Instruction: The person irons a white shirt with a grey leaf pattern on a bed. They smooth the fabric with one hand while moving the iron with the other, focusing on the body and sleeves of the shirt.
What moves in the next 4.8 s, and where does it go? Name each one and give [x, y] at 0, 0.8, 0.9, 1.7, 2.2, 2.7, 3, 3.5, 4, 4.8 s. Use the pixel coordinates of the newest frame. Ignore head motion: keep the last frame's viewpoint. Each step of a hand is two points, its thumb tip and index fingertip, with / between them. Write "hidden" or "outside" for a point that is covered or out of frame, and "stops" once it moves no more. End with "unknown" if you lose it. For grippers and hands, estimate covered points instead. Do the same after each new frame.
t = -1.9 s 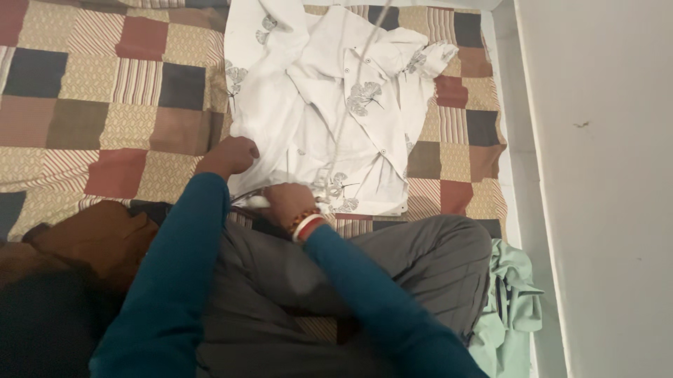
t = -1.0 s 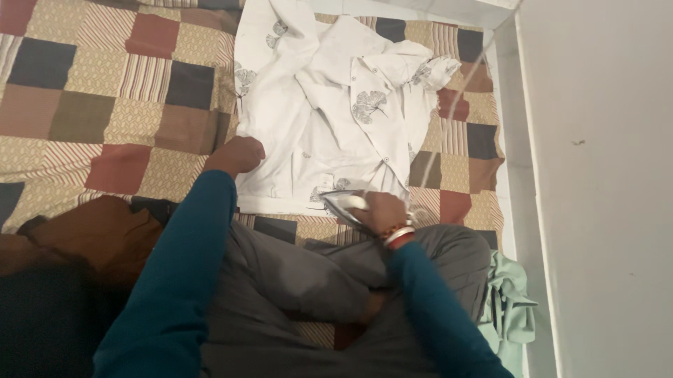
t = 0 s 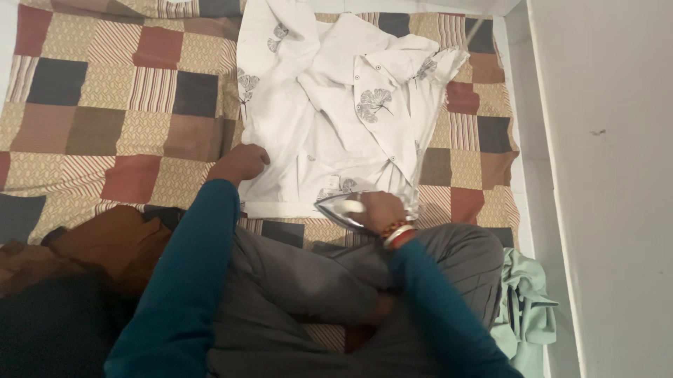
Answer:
white electric iron: [355, 210] [277, 214] [284, 214] [296, 206] [326, 209] [334, 211] [270, 210] [357, 214] [442, 204] [486, 192]
left hand: [256, 163]/[266, 162] [261, 160]/[266, 160] [262, 158]/[266, 158] [263, 159]/[267, 160] [262, 160]/[267, 158] [261, 160]/[266, 157] [261, 160]/[266, 159] [261, 160]/[268, 159] [266, 164]/[269, 161] [292, 218]/[293, 215]
right hand: [346, 214]/[349, 200] [265, 221]/[272, 212] [277, 224]/[283, 214] [287, 213]/[291, 197] [315, 214]/[318, 201] [323, 215]/[326, 200] [254, 214]/[265, 207] [348, 219]/[350, 204] [439, 204]/[450, 193] [382, 229]/[382, 214]

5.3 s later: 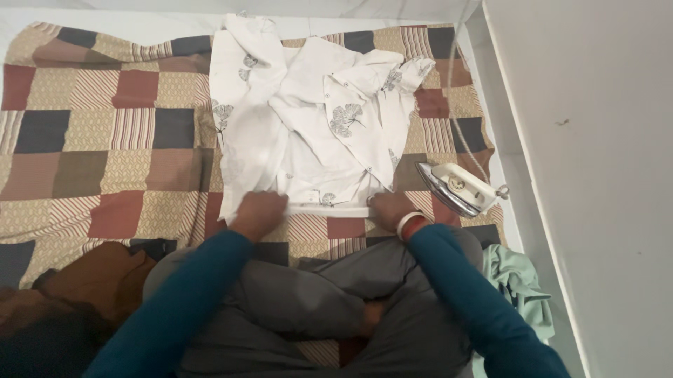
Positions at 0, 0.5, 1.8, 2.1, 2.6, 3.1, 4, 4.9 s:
white shirt with grey leaf pattern: [310, 128] [308, 114] [165, 87] [208, 123] [225, 116] [239, 64] [239, 64] [169, 118]
left hand: [279, 207]/[276, 208] [221, 174]/[223, 169] outside [206, 95]/[198, 73] [213, 97]/[208, 79] [216, 49]/[192, 30] [254, 124]/[249, 94] [206, 131]/[204, 123]
right hand: [371, 214]/[373, 208] [401, 142]/[400, 133] unknown

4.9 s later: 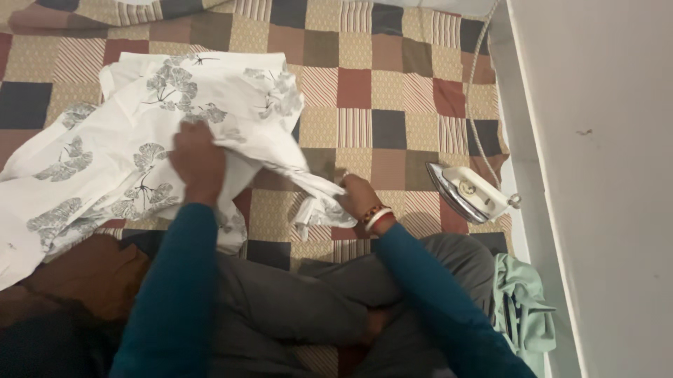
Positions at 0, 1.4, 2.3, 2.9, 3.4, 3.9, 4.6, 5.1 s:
white electric iron: [469, 193] [469, 193] [469, 193] [469, 193] [479, 193] [467, 180] [490, 194] [490, 194]
white shirt with grey leaf pattern: [168, 147] [105, 116] [138, 145] [197, 147] [219, 152] [219, 152] [219, 153] [227, 157]
left hand: [210, 144]/[209, 136] [115, 190]/[118, 191] [287, 196]/[275, 190] [298, 187]/[276, 176] [366, 217]/[376, 201] [372, 219]/[380, 203] [374, 213]/[383, 203] [377, 213]/[378, 209]
right hand: [339, 191]/[344, 181] [419, 168]/[396, 151] [419, 200]/[432, 186] [454, 165]/[449, 156] [478, 187]/[491, 177] [473, 170]/[489, 165] [438, 189]/[453, 186] [433, 194]/[434, 194]

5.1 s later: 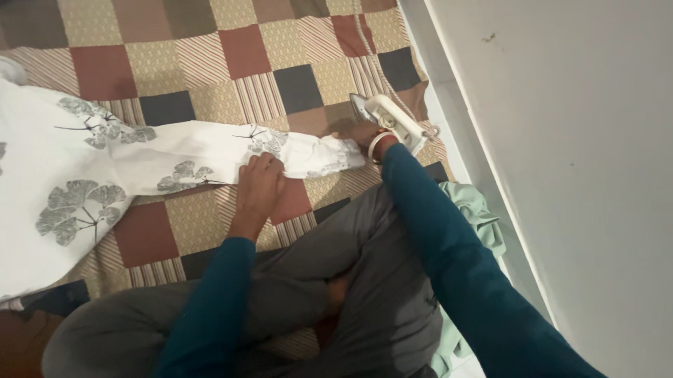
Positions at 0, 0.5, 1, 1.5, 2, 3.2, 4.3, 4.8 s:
white electric iron: [391, 123] [391, 123] [375, 121] [367, 117] [372, 104] [345, 132] [339, 115] [331, 128]
white shirt with grey leaf pattern: [71, 168] [73, 158] [91, 149] [91, 149] [102, 150] [51, 153] stops
left hand: [279, 176]/[279, 172] [317, 171]/[319, 155] [342, 173]/[337, 142] [347, 161]/[337, 137] [334, 132]/[331, 125] [305, 160]/[294, 133] [301, 157]/[291, 131] [275, 173]/[267, 157]
right hand: [340, 138]/[342, 138] [348, 138]/[355, 133] [378, 111]/[389, 100] [371, 107]/[382, 104] [376, 96]/[388, 91] [342, 118]/[351, 110] [338, 105]/[345, 103] [331, 122]/[328, 110]

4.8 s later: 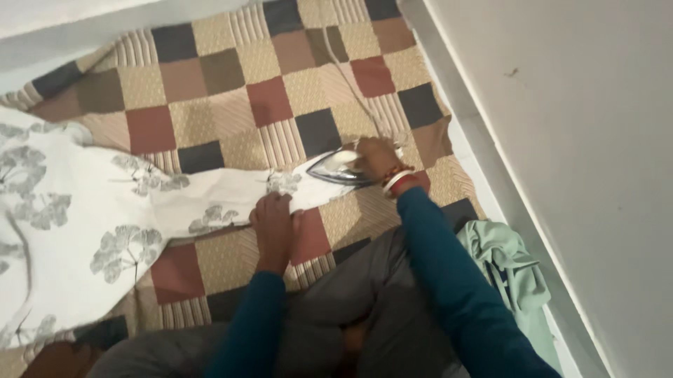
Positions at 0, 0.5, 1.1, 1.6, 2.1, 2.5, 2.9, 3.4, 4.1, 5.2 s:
white electric iron: [351, 165] [329, 160] [314, 169] [329, 162] [330, 163] [325, 170] [323, 168] [320, 164] [335, 155] [319, 166]
white shirt with grey leaf pattern: [95, 210] [95, 210] [58, 212] [57, 216] [50, 215] [55, 219] [64, 211] [62, 214] stops
left hand: [297, 211]/[289, 196] [268, 204]/[266, 194] [223, 178]/[219, 167] [243, 215]/[244, 203] [248, 207]/[242, 199] [282, 169]/[270, 167] [287, 159]/[284, 161] [278, 148]/[275, 147] [272, 168]/[270, 159] [290, 208]/[284, 200]
right hand: [352, 159]/[348, 147] [323, 168]/[327, 153] [307, 173]/[311, 159] [319, 170]/[330, 156] [319, 167]/[337, 158] [316, 178]/[323, 164] [315, 177]/[324, 163] [310, 172]/[315, 159] [326, 152]/[333, 142] [309, 168]/[309, 156]

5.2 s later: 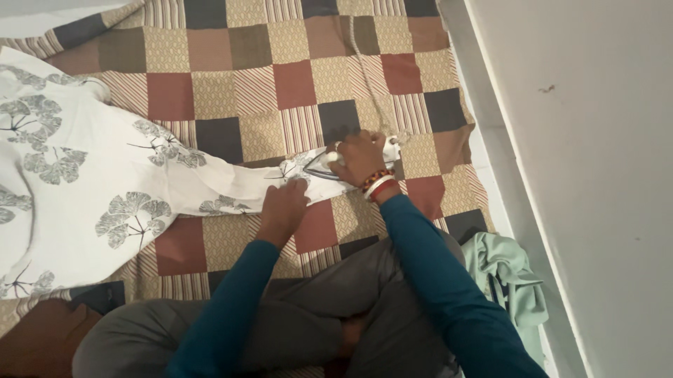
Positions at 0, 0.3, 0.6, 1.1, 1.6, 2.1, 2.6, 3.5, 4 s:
white electric iron: [343, 162] [352, 156] [350, 153] [345, 154] [330, 164] [322, 163] [308, 155] [301, 154] [293, 162]
white shirt with grey leaf pattern: [97, 178] [100, 179] [96, 177] [98, 176] [92, 177] [96, 177] [92, 178] [82, 177] [79, 179]
left hand: [308, 199]/[303, 191] [305, 196]/[305, 195] [309, 202]/[311, 199] [300, 198]/[303, 188] [261, 205]/[262, 184] [255, 175]/[248, 157] [213, 164]/[214, 158] [221, 196]/[221, 187] [230, 182]/[232, 171]
right hand: [332, 162]/[334, 150] [341, 153]/[344, 141] [340, 153]/[342, 141] [335, 160]/[340, 149] [322, 168]/[327, 157] [312, 169]/[318, 162] [296, 161]/[304, 152] [292, 160]/[297, 149] [286, 171]/[294, 161]

